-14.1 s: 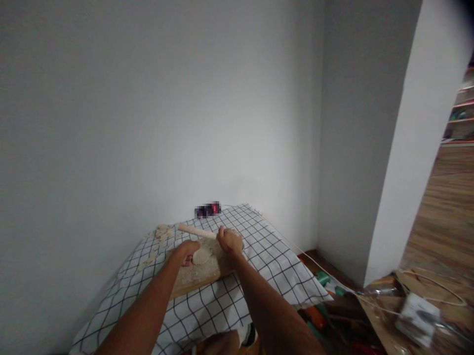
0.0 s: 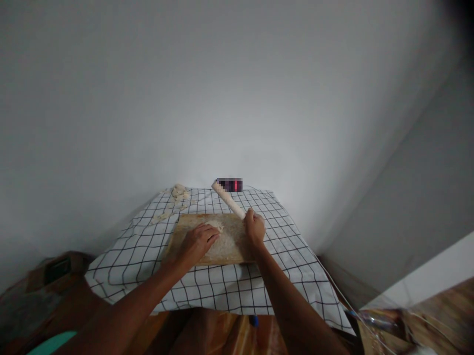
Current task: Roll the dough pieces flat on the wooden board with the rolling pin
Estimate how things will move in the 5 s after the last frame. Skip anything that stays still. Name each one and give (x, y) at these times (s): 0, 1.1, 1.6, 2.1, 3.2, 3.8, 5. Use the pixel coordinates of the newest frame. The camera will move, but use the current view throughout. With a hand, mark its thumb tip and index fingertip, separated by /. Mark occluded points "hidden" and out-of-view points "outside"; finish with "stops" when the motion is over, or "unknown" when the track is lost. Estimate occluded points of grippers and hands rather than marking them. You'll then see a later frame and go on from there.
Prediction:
wooden rolling pin: (236, 207) (219, 221) (221, 219) (217, 230) (221, 216) (217, 223) (217, 217)
left hand: (218, 234)/(221, 235) (204, 204)/(207, 201) (209, 211)/(212, 206) unknown
right hand: (251, 208)/(242, 220) (233, 211)/(236, 219) (235, 211)/(236, 213) (231, 226)/(232, 221) (232, 205)/(233, 206) (232, 218)/(233, 219) (230, 207)/(232, 209)

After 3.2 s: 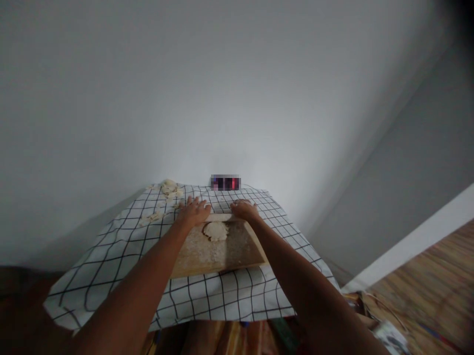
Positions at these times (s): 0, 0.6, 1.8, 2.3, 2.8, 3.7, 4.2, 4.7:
wooden rolling pin: (219, 217) (218, 225) (216, 218) (219, 227) (218, 228) (217, 217) (218, 222) (218, 230)
left hand: (208, 205)/(206, 202) (204, 218)/(203, 209) (204, 210)/(202, 205) unknown
right hand: (232, 204)/(232, 206) (237, 219)/(235, 220) (232, 206)/(231, 209) (235, 224)/(232, 223) (236, 225)/(233, 227) (231, 205)/(231, 207) (235, 219)/(233, 220) (238, 228)/(234, 230)

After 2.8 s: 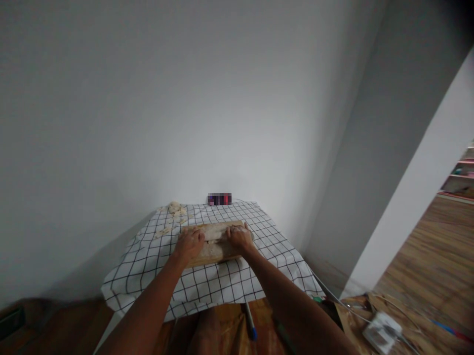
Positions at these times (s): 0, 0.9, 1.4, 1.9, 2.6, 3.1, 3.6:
left hand: (201, 235)/(202, 237) (206, 216)/(201, 218) unknown
right hand: (228, 231)/(227, 233) (225, 216)/(226, 218) (228, 226)/(227, 228) (229, 233)/(228, 235) (225, 216)/(224, 215) (226, 222)/(226, 223) (225, 229)/(225, 229)

